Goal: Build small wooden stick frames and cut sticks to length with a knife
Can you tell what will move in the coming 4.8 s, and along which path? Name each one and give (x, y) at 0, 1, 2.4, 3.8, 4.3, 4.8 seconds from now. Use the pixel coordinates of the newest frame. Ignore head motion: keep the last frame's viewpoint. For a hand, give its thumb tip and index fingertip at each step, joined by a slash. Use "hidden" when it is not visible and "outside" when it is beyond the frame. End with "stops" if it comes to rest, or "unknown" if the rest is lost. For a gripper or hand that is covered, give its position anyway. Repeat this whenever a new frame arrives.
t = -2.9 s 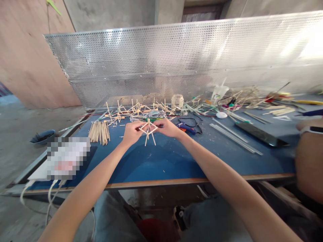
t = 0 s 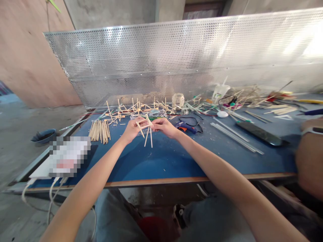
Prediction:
small wooden stick frame: (146, 128) (149, 127) (143, 125) hidden (127, 124) (127, 124)
left hand: (150, 125)/(150, 124) (149, 125)/(149, 123) (145, 122)/(143, 121) unknown

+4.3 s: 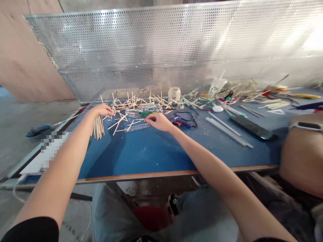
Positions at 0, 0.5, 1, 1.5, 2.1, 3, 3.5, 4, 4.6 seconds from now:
clear plastic ruler: (138, 126) (139, 126) (139, 123) (145, 98) (142, 112) (140, 115) (140, 120) (139, 115) (149, 146)
thin wooden stick: (120, 130) (122, 135) (124, 139) (129, 137) (139, 140) (139, 140) (139, 140) (141, 142) (142, 143)
thin wooden stick: hidden hidden hidden (135, 123) (135, 125) (135, 128) (138, 137) (137, 135) (137, 135)
left hand: (114, 116)/(113, 115) (122, 132)/(123, 131) (125, 139)/(123, 140) (130, 137)/(126, 140) (139, 130)/(136, 132) (134, 132)/(131, 134) (138, 139)/(135, 141) (141, 142)/(138, 143) (141, 144)/(138, 145)
right hand: (147, 121)/(145, 122) (145, 128)/(144, 126) (150, 123)/(146, 124) (154, 107)/(152, 107) (150, 117)/(155, 120) (147, 120)/(152, 121) (144, 129)/(151, 125) (148, 120)/(150, 116) (160, 152)/(153, 138)

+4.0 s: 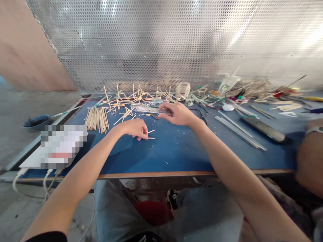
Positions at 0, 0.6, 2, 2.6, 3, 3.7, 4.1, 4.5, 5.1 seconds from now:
clear plastic ruler: (150, 110) (159, 144) (156, 143) (156, 144) (155, 143) (157, 142) (162, 143) (161, 144) (164, 144)
left hand: (149, 139)/(145, 140) (149, 141)/(145, 142) (151, 142)/(147, 142) (152, 143)/(147, 143) (152, 143)/(147, 143) (175, 179)/(157, 145) (174, 178)/(157, 144) (174, 178)/(156, 145) (173, 177)/(154, 145)
right hand: (159, 116)/(160, 112) (170, 151)/(162, 136) (167, 147)/(162, 142) (167, 147)/(157, 140) (166, 146)/(156, 140) (166, 143)/(159, 136) (152, 137)/(152, 137) (150, 140)/(150, 141) (151, 140)/(151, 143)

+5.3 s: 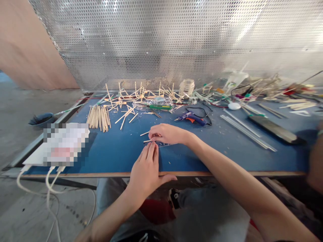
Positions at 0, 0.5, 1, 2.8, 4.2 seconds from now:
green utility knife: (160, 108) (160, 108) (160, 108) (158, 108) (168, 151)
right hand: (153, 139)/(152, 142) (152, 139)/(151, 142) (162, 120)/(159, 121) (162, 109)/(163, 105) (178, 164)/(170, 145)

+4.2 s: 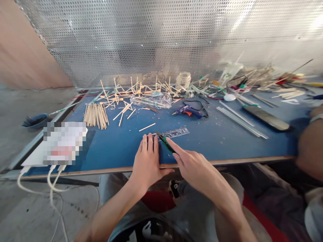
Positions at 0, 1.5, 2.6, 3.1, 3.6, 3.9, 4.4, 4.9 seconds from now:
left hand: (172, 168)/(156, 137) (173, 167)/(157, 137) (160, 161)/(159, 138) (159, 161)/(157, 136) (159, 162)/(155, 136) (166, 162)/(154, 136) stops
right hand: (177, 156)/(168, 138) (181, 162)/(167, 139) (174, 166)/(162, 145) unknown

